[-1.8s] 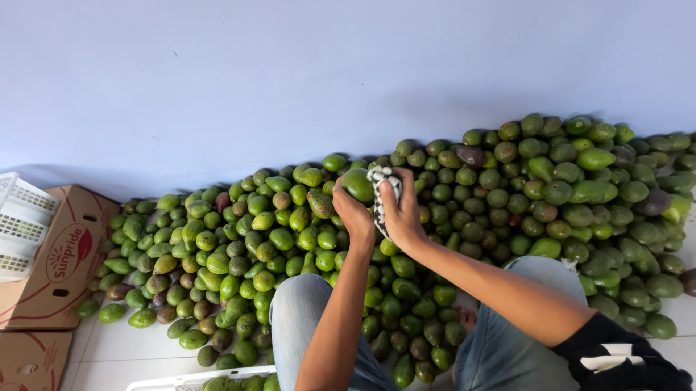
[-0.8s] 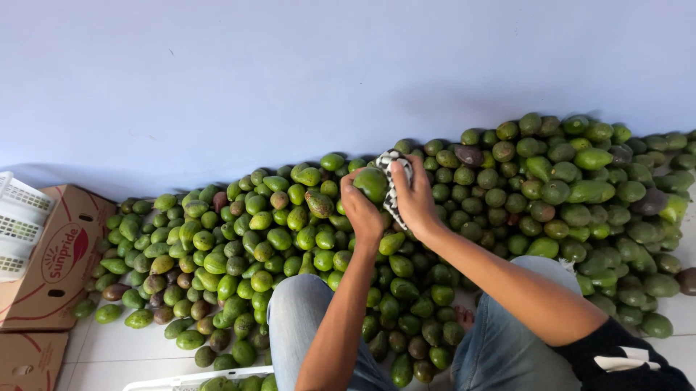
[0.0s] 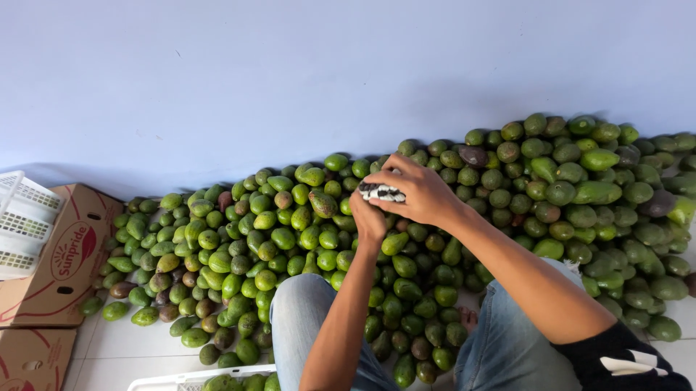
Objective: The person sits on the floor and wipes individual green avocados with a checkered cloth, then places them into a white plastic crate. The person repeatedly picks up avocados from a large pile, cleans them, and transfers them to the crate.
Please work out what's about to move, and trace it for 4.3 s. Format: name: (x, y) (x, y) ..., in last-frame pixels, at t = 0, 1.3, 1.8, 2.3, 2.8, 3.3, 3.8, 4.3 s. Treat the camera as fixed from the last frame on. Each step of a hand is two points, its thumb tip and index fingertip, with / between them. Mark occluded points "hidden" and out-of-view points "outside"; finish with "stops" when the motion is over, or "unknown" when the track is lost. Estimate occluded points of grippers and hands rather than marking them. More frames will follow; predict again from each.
green avocado: hidden (376, 185) (383, 184) (376, 191) (353, 185) (357, 188) (360, 189) (368, 189)
black and white checkered cloth: (382, 193) (401, 190) (404, 186) (394, 179) (373, 197) (381, 187) (383, 187) (389, 178)
left hand: (363, 186)/(382, 186) (349, 177)/(363, 160) (350, 175)/(369, 162) (350, 182)/(377, 170) (331, 187)/(347, 173) (331, 190)/(351, 174) (333, 191)/(355, 176) (335, 188)/(359, 173)
right hand: (373, 199)/(367, 180) (404, 160)/(391, 170) (408, 157)/(395, 162) (393, 154)/(396, 148) (374, 195)/(374, 177) (388, 180)/(387, 168) (394, 176)/(389, 168) (393, 166)/(390, 157)

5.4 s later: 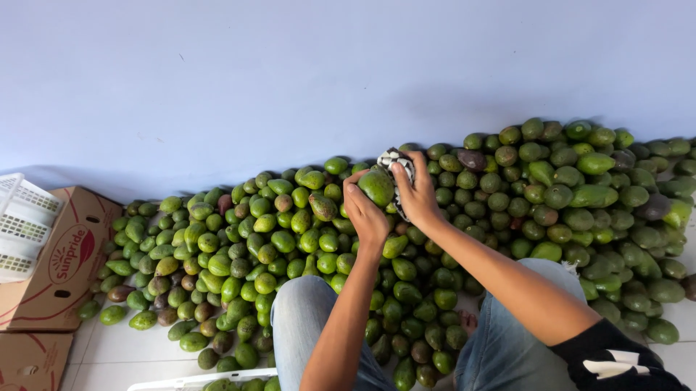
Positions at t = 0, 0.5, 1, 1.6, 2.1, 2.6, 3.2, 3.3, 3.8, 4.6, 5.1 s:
black and white checkered cloth: (397, 174) (393, 182) (393, 181) (389, 182) (389, 182) (383, 187) (393, 189) (392, 197) (401, 228) (461, 167) (456, 187)
left hand: (344, 187)/(368, 172) (338, 190)/(361, 175) (337, 190)/(362, 174) (338, 189)/(360, 174) (336, 186)/(362, 174) (352, 185)/(376, 184) (349, 186)/(359, 176) (347, 180)/(356, 171) (334, 182)/(354, 166) (349, 190)/(356, 186) (349, 192)/(360, 183)
right hand: (395, 165)/(397, 155) (394, 173)/(393, 167) (390, 174)/(392, 164) (383, 179)/(387, 165) (382, 179)/(384, 168) (373, 192)/(368, 170) (394, 177)/(393, 169) (393, 181)/(388, 180) (379, 202)/(372, 213) (451, 160)/(461, 150) (461, 190)/(466, 182)

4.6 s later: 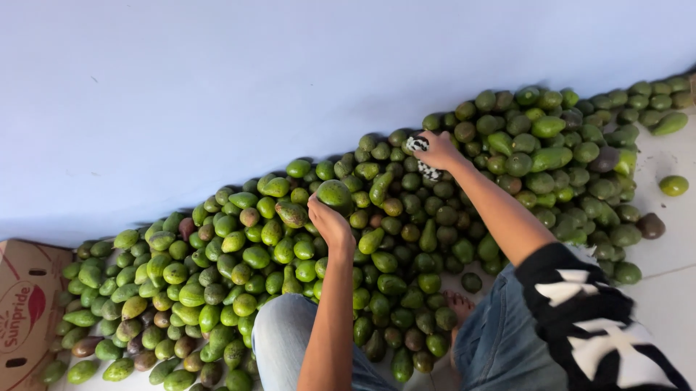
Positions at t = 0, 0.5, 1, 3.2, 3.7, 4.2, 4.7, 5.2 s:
black and white checkered cloth: (423, 156) (421, 176) (432, 185) stops
left hand: (310, 201)/(317, 195) (311, 203)/(322, 191) (303, 203)/(309, 208) unknown
right hand: (412, 151)/(421, 138) (426, 179)/(430, 170) (375, 174)/(378, 171) unknown

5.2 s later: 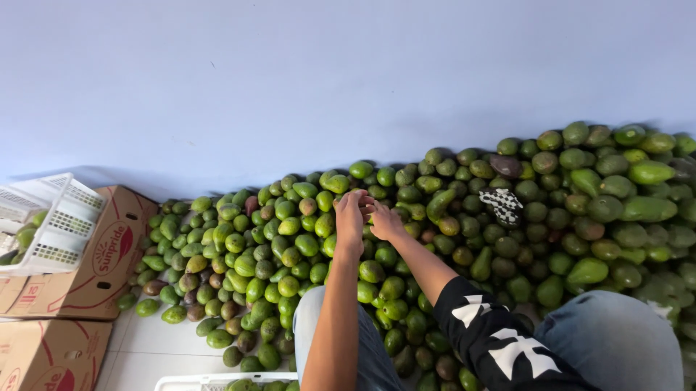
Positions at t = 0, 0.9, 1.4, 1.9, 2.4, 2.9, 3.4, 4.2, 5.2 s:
black and white checkered cloth: (501, 204) (501, 204) (501, 204) (494, 195) (464, 187) (448, 194) (429, 197) (425, 192) (417, 196)
green avocado: hidden (369, 209) (396, 202) (392, 205) (387, 205) (396, 200) (410, 200) (407, 201) (398, 200)
left hand: (358, 193)/(368, 192) (359, 189)/(364, 189) (385, 187)/(398, 193) (379, 190)/(385, 201) (376, 189)/(385, 197) (382, 181)/(394, 178) (389, 189)/(413, 178) (384, 194)/(409, 187) (374, 193)/(396, 187)
right hand: (371, 226)/(371, 207) (370, 215)/(371, 200) (422, 166)/(416, 174) (499, 208)/(504, 190) (461, 189)/(474, 172) (453, 195)/(441, 163) (433, 175)/(429, 164) (430, 179)/(428, 169) (410, 190)/(416, 177)

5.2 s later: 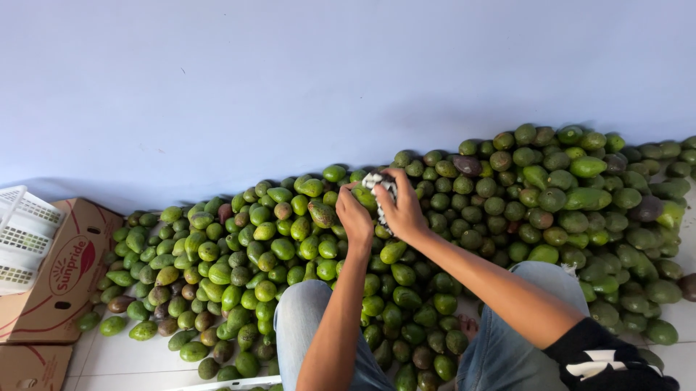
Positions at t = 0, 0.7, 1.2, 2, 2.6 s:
right hand: (374, 188)/(379, 176) (385, 178)/(382, 171) (396, 178)/(391, 175) (395, 185)/(387, 184) (382, 198)/(382, 188)

